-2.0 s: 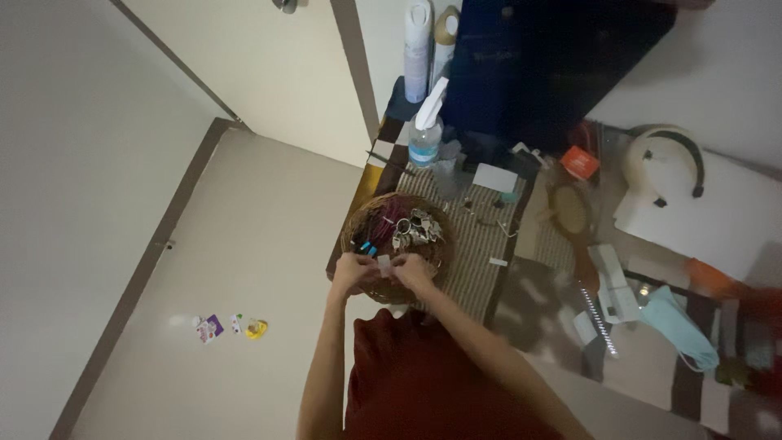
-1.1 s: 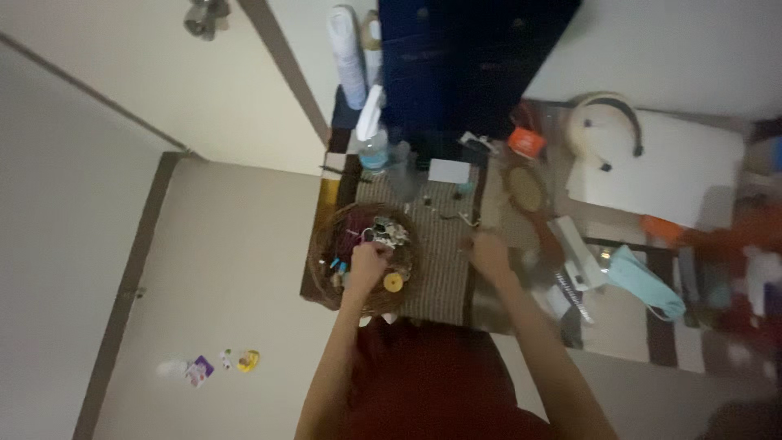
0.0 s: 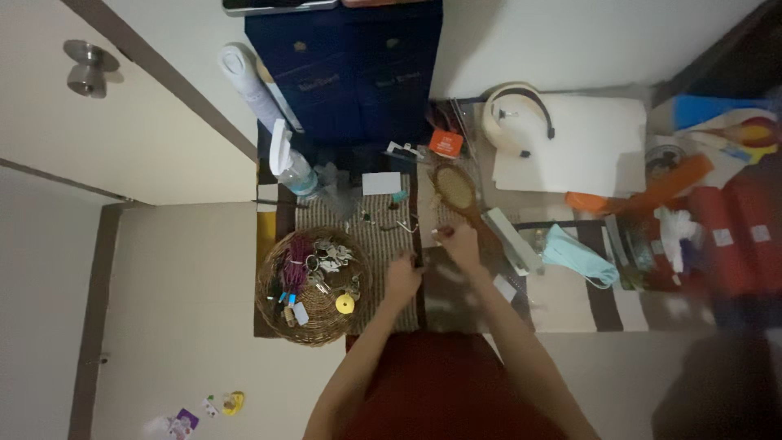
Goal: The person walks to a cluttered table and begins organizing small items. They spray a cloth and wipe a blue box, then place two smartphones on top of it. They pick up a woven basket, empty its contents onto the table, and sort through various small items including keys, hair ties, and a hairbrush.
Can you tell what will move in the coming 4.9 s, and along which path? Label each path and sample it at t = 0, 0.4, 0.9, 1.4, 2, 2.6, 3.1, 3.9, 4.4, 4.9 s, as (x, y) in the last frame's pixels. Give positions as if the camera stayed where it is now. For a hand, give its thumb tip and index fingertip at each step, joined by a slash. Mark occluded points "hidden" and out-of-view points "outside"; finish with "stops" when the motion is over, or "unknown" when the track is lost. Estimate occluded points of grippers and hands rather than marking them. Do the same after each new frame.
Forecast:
small dark clip: (417, 260) (401, 259) (395, 262) (390, 262) hidden hidden hidden hidden hidden hidden
left hand: (418, 270)/(411, 260) (407, 260)/(403, 254) (400, 264)/(398, 258) (395, 260)/(393, 257) (391, 263)/(387, 261) (395, 256)/(389, 252) (374, 209)/(368, 211) (391, 201)/(386, 200) (402, 200)/(398, 201) (402, 193)/(401, 190)
right hand: (434, 234)/(440, 230) (431, 234)/(439, 231) (410, 229)/(414, 223) (383, 230)/(375, 227) (387, 217)/(383, 214) (371, 214)/(373, 209) (385, 199)/(385, 199) (393, 177)/(389, 183) (432, 153)/(447, 129) (428, 149)/(442, 147)

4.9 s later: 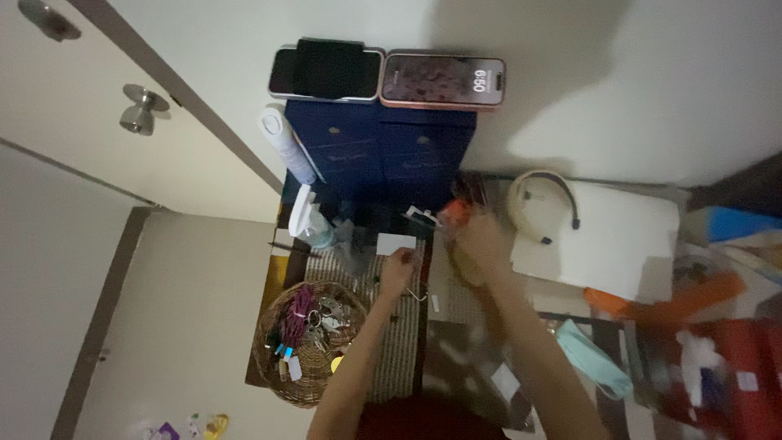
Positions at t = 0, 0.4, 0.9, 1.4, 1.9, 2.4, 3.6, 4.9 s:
small orange cardboard box: (456, 214) (412, 263) (401, 278) (401, 286) (403, 295) (388, 303) (406, 353) (413, 301)
left hand: (416, 256)/(415, 252) (399, 251)/(419, 253) (395, 290)/(395, 269) (396, 287)/(399, 270) (395, 290)/(400, 279) (385, 295)/(398, 290) (396, 360)/(407, 349) (404, 297)/(414, 288)
right hand: (448, 225)/(463, 223) (408, 266)/(429, 268) (410, 263)/(417, 264) (412, 283)/(409, 274) (401, 285)/(403, 287) (378, 296)/(377, 291) (295, 359)/(299, 364) (483, 275)/(472, 260)

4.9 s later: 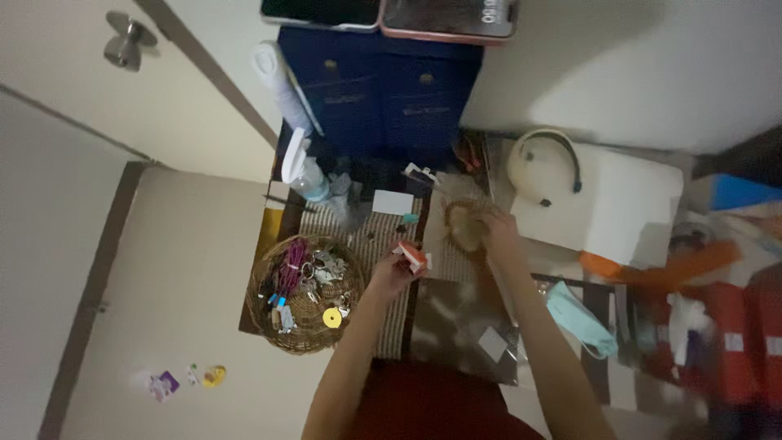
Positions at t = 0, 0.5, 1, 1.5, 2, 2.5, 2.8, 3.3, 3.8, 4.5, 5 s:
small orange cardboard box: (412, 255) (414, 256) (416, 262) (416, 255) (412, 244) (413, 235) (414, 230) (428, 224) (430, 222) (409, 213) (399, 210)
wooden hairbrush: (473, 242) (472, 241) (473, 228) (558, 227) stops
left hand: (403, 250)/(414, 242) (407, 253)/(415, 246) (408, 259)/(414, 246) (410, 254)/(410, 233) (404, 240)/(407, 225) (406, 229)/(409, 217) (408, 221)/(409, 211) (419, 216)/(422, 210) (417, 218)/(425, 212) (389, 209)/(393, 200) (379, 207)/(385, 199)
right hand: (484, 229)/(474, 214) (479, 262)/(487, 257) (478, 257)/(489, 252) (556, 253)/(569, 247) (483, 225)/(478, 208) (461, 222)/(461, 208) (463, 243)/(460, 227) (460, 226)/(462, 220) (436, 223)/(435, 216) (457, 224)/(462, 221) (449, 218)/(450, 207)

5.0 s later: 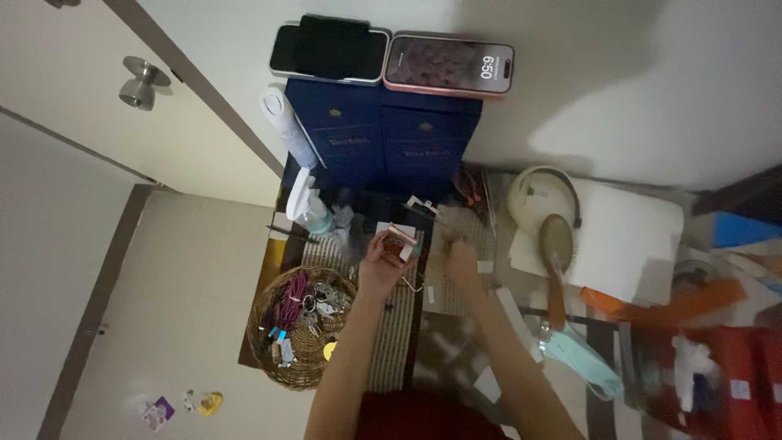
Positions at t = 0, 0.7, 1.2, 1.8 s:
left hand: (379, 242)/(385, 233) (368, 238)/(373, 230) (394, 238)/(402, 227) (391, 235)/(399, 226)
right hand: (448, 249)/(449, 237) (445, 245)/(446, 239) (422, 231)/(427, 231) (409, 242)/(411, 240)

